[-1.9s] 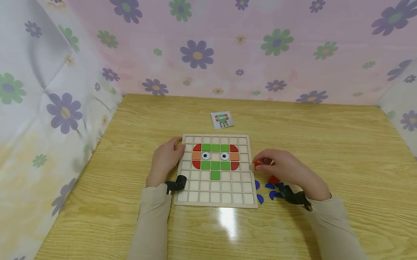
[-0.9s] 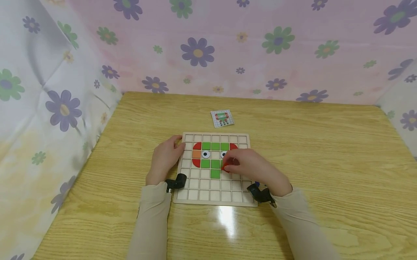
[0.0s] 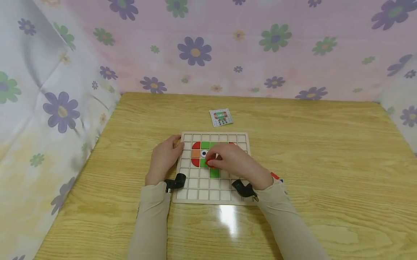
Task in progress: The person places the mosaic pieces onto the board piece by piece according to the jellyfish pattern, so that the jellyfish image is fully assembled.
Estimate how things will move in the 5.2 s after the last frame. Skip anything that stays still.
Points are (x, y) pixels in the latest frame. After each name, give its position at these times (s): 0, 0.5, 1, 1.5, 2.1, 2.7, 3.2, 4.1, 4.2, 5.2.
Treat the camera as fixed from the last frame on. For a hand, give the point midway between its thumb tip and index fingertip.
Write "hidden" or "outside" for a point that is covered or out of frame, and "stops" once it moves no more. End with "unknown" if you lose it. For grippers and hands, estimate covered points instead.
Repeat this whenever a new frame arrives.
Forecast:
red quarter-circle tile: (212, 164) (208, 164) (205, 165) (203, 171) stops
right hand: (211, 163) (209, 163) (204, 168) (202, 171) (205, 172) (212, 163) (228, 161) (262, 167) (267, 169) (274, 176)

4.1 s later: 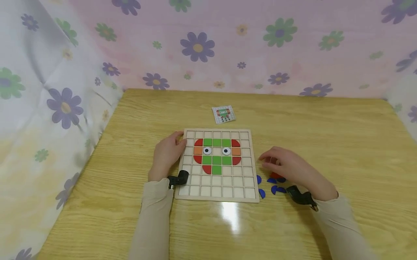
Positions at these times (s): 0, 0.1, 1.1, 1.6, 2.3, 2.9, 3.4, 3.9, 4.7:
red quarter-circle tile: (276, 176) (276, 176) (273, 173) (270, 169) (254, 167) (235, 168) (226, 170) stops
right hand: (265, 164) (270, 167) (277, 174) (274, 167) (257, 163) (237, 165) (230, 169) (228, 169) (224, 172)

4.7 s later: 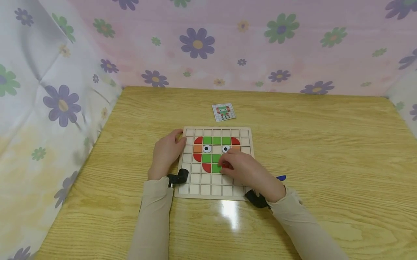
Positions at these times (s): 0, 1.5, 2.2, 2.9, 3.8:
right hand: (224, 170) (230, 166) (257, 169) (273, 178) (271, 173)

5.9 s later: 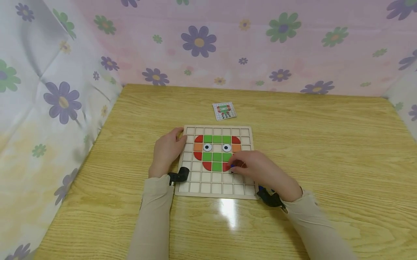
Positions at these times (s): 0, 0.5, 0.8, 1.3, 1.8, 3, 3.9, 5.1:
blue semicircle tile: (232, 169) (221, 171) (216, 174) (209, 175) (204, 178) stops
right hand: (233, 169) (222, 170) (219, 172) (210, 171) (206, 176) (207, 177) (216, 174) (261, 174)

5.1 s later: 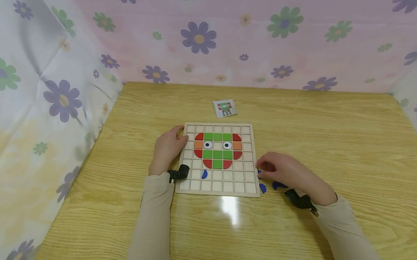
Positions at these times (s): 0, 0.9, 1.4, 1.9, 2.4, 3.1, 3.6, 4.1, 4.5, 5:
blue semicircle tile: (259, 172) (261, 167) (260, 163) (265, 162) (269, 161) (272, 160) (266, 160) (250, 167) (233, 172) (216, 178)
right hand: (262, 173) (264, 169) (264, 165) (268, 164) (272, 162) (275, 162) (266, 162) (251, 166) (235, 172) (220, 177)

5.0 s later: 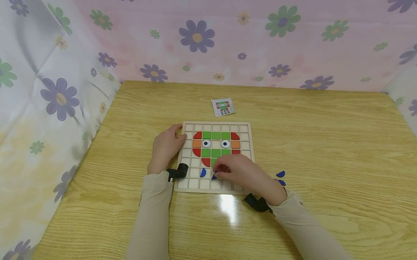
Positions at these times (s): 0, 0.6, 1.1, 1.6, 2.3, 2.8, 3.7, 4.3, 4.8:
blue semicircle tile: (214, 176) (207, 182) (203, 185) stops
right hand: (218, 175) (209, 180) (206, 183) (206, 182) (206, 182) (209, 180) (239, 174) (256, 168) (278, 163)

